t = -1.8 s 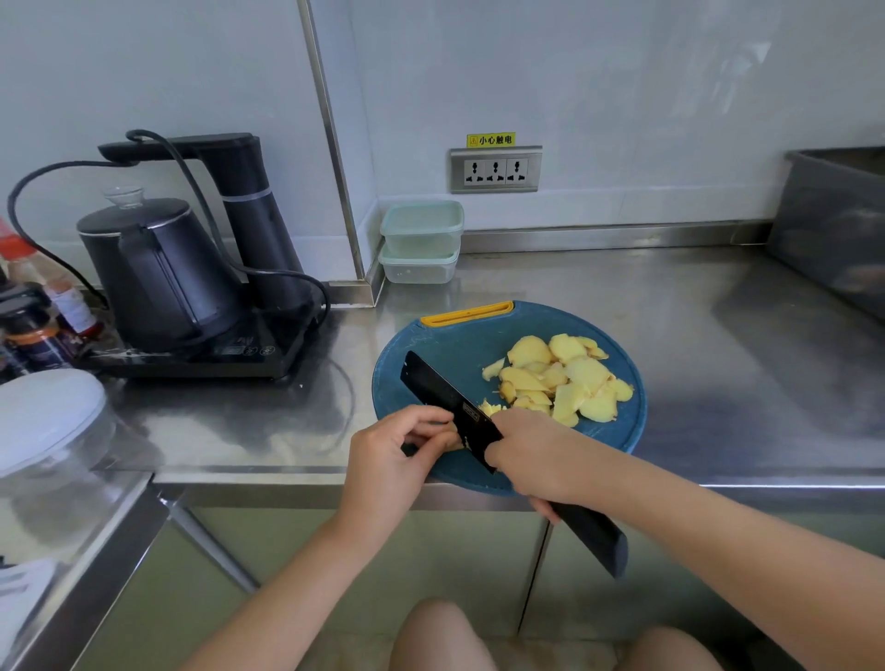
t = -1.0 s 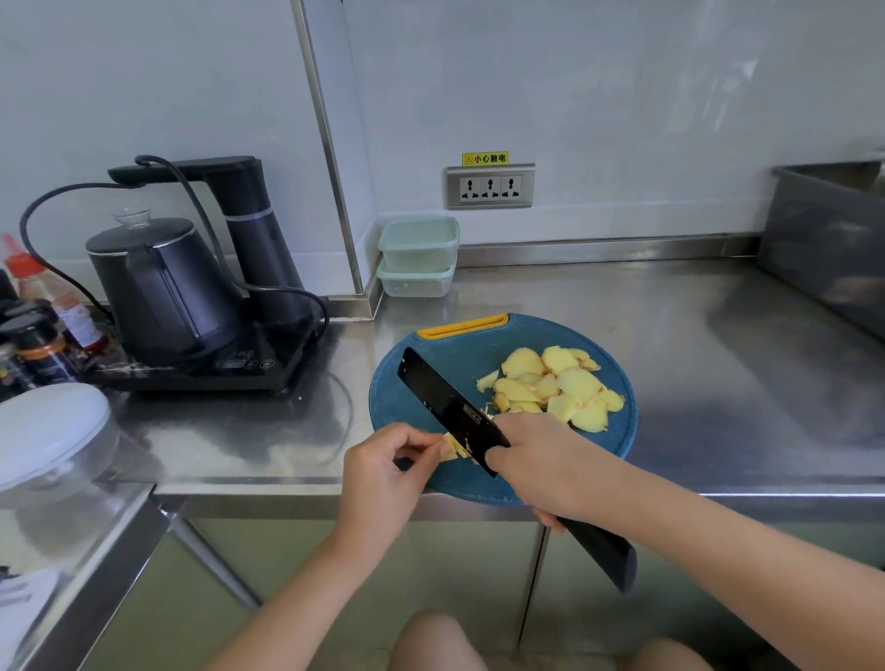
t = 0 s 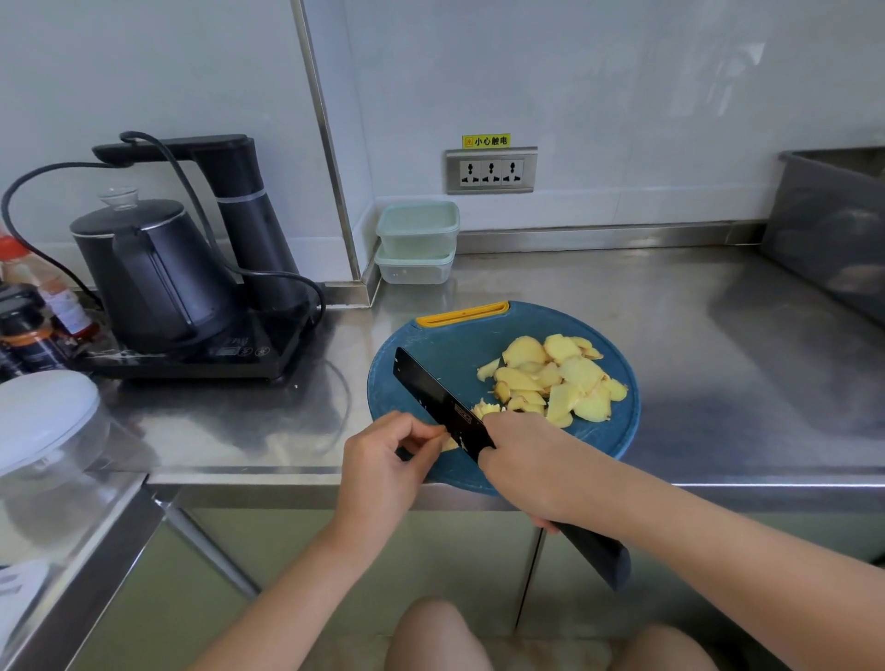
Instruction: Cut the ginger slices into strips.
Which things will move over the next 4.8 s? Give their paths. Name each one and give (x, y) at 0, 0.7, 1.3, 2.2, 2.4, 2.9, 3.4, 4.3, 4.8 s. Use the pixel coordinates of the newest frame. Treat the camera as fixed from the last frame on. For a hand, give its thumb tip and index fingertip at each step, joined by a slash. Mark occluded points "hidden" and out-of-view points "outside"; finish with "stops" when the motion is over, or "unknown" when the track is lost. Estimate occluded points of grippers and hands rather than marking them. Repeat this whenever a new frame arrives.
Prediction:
black kitchen knife: (466, 427) (464, 434) (481, 438) (468, 428) (468, 430) (465, 432) (464, 431) (457, 427) (446, 423)
bunch of ginger strips: (452, 440) (483, 415) (444, 440) (447, 441) (447, 441) (483, 411) (482, 410) (447, 443) (442, 441)
left hand: (442, 438)/(442, 441) (443, 441)/(447, 436) (433, 437)/(445, 431) (436, 441)/(440, 440) (434, 444)/(439, 441) (430, 450)/(436, 451) stops
right hand: (485, 447)/(490, 465) (481, 454)/(484, 469) (502, 458)/(507, 475) (490, 445)/(496, 466) (491, 446)/(497, 465) (486, 449)/(493, 467) (481, 449)/(489, 464) (483, 440)/(489, 458) (469, 437)/(477, 450)

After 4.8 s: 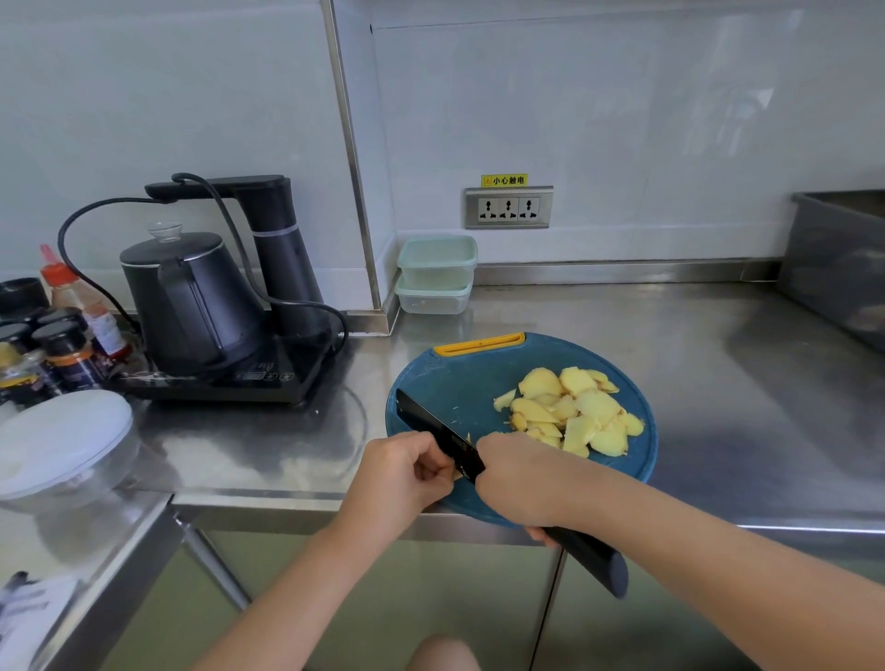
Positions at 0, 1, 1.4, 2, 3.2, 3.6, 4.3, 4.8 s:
black kitchen knife: (465, 454) (457, 454) (477, 457) (468, 458) (482, 461) (466, 458) (455, 464) (439, 447)
bunch of ginger strips: (459, 472) (450, 469) (450, 466) (448, 470) (504, 442) (446, 478) (503, 443) (513, 438)
left hand: (441, 477)/(447, 480) (451, 485)/(448, 487) (453, 484)/(450, 485) (447, 484)/(445, 490) (445, 483)/(445, 494) (441, 484)/(437, 490) (440, 485)/(443, 489) (441, 483)/(442, 497)
right hand: (487, 468)/(496, 481) (482, 483)/(480, 493) (504, 484)/(497, 489) (490, 480)/(489, 492) (508, 486)/(508, 500) (492, 482)/(492, 498) (475, 481)/(481, 497) (463, 466)/(471, 476)

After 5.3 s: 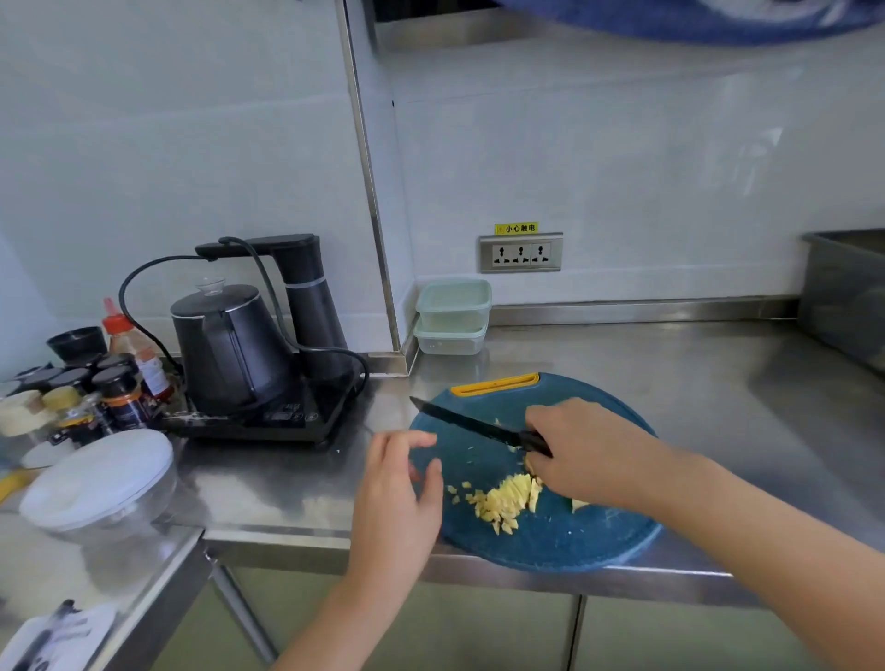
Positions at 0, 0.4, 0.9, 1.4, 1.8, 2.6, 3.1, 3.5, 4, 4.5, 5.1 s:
black kitchen knife: (505, 434) (526, 464) (581, 453) (608, 442) (610, 435) (597, 419) (621, 432) (632, 429) (635, 413) (616, 413) (619, 413)
bunch of ginger strips: (506, 499) (506, 499) (516, 502) (515, 490) (468, 443) (467, 445) stops
left hand: (438, 460)/(440, 435) (564, 530)/(553, 431) (520, 475)/(484, 410) (543, 483)/(459, 415) (493, 436)/(433, 392) (452, 442)/(461, 411) (461, 478)/(425, 428) (468, 446)/(454, 407) (539, 463)/(547, 438) (525, 431)/(525, 417) (550, 454)/(540, 433)
right hand: (530, 446)/(544, 445) (556, 457)/(542, 428) (618, 451)/(620, 422) (634, 449)/(644, 428) (638, 444)/(644, 425) (627, 423)/(635, 399) (656, 445)/(676, 430) (660, 443)/(679, 432) (654, 428)/(669, 418) (649, 469)/(669, 447) (648, 445)/(666, 432)

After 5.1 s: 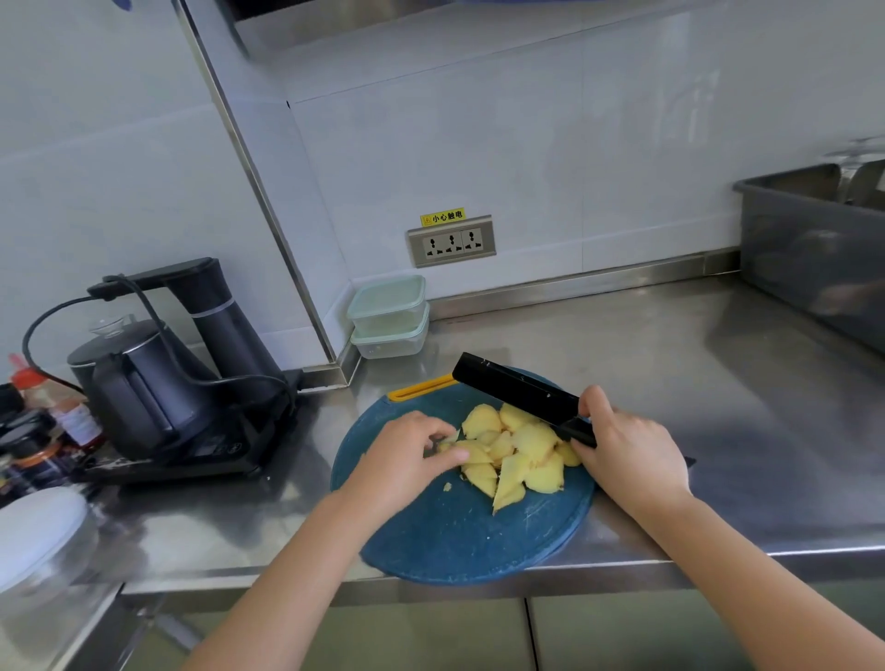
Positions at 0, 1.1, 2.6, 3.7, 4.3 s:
small stack of ginger slices: (467, 452) (474, 473) (468, 520) (478, 530) (478, 530)
pointed ginger slice: hidden hidden (465, 480) (464, 482) (483, 526)
left hand: (470, 455)/(465, 432) (486, 492)/(497, 470) (486, 540)/(480, 497) (468, 493)/(469, 475) (487, 509)/(498, 504)

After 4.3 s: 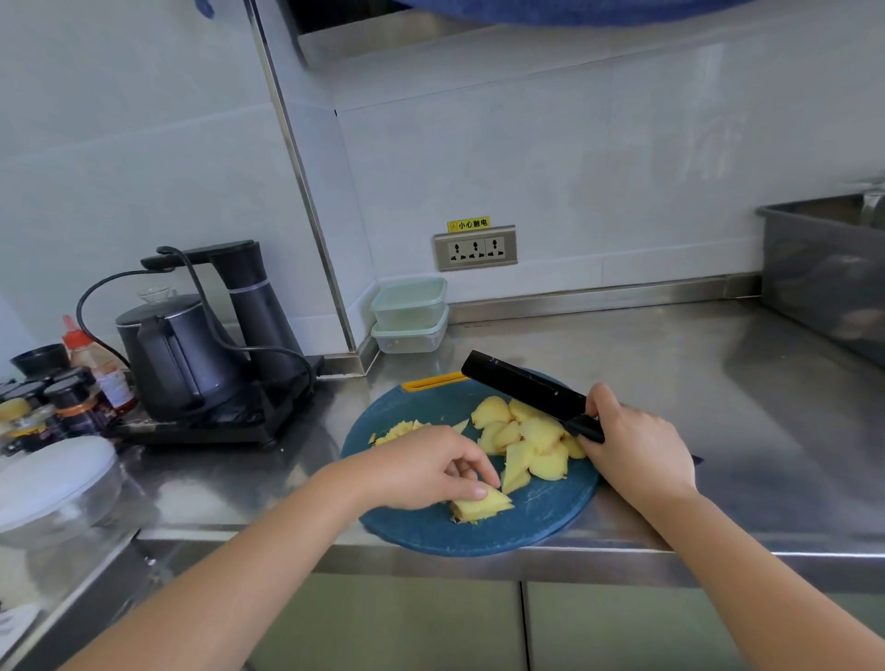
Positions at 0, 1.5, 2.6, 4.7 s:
black kitchen knife: (553, 397) (515, 425) (509, 463) (497, 489)
small stack of ginger slices: (480, 510) (389, 481) (405, 465) (425, 494)
pointed ginger slice: (484, 501) (390, 475) (404, 461) (426, 483)
pile of ginger slices: (527, 440) (527, 440) (536, 423) (528, 433)
left hand: (490, 487)/(500, 485) (395, 493)/(372, 496) (415, 471)/(389, 482) (386, 494)/(448, 455)
right hand: (575, 423)/(597, 414) (538, 460)/(556, 483) (549, 503)/(531, 475) (539, 564)/(529, 539)

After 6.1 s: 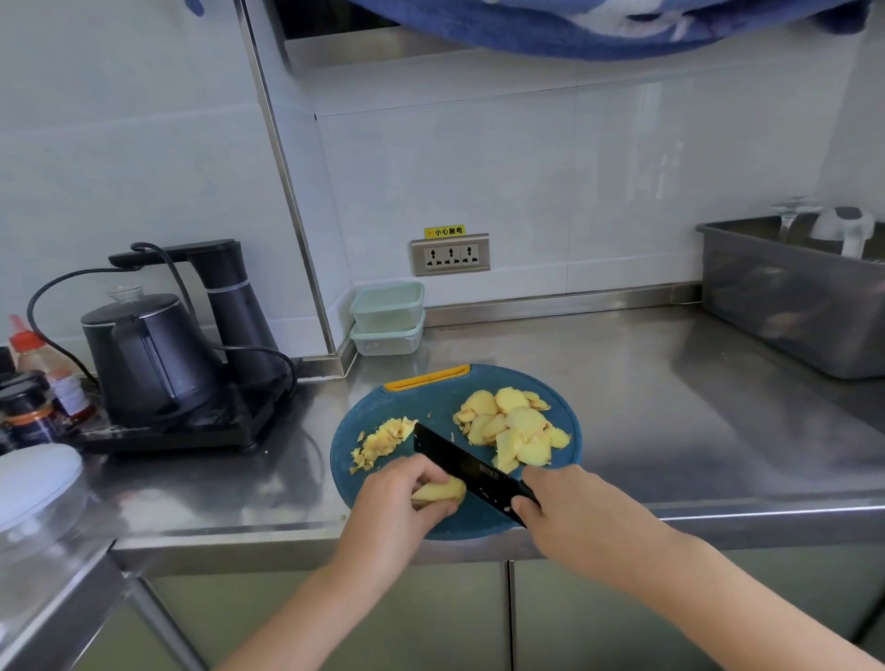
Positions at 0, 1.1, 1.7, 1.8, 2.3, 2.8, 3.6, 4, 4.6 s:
right hand: (509, 485)/(523, 499) (527, 494)/(561, 519) (521, 496)/(554, 516) (530, 495)/(561, 518) (531, 491)/(567, 514) (530, 492)/(566, 513) (541, 493)/(578, 514) (538, 497)/(575, 518) (525, 496)/(556, 516)

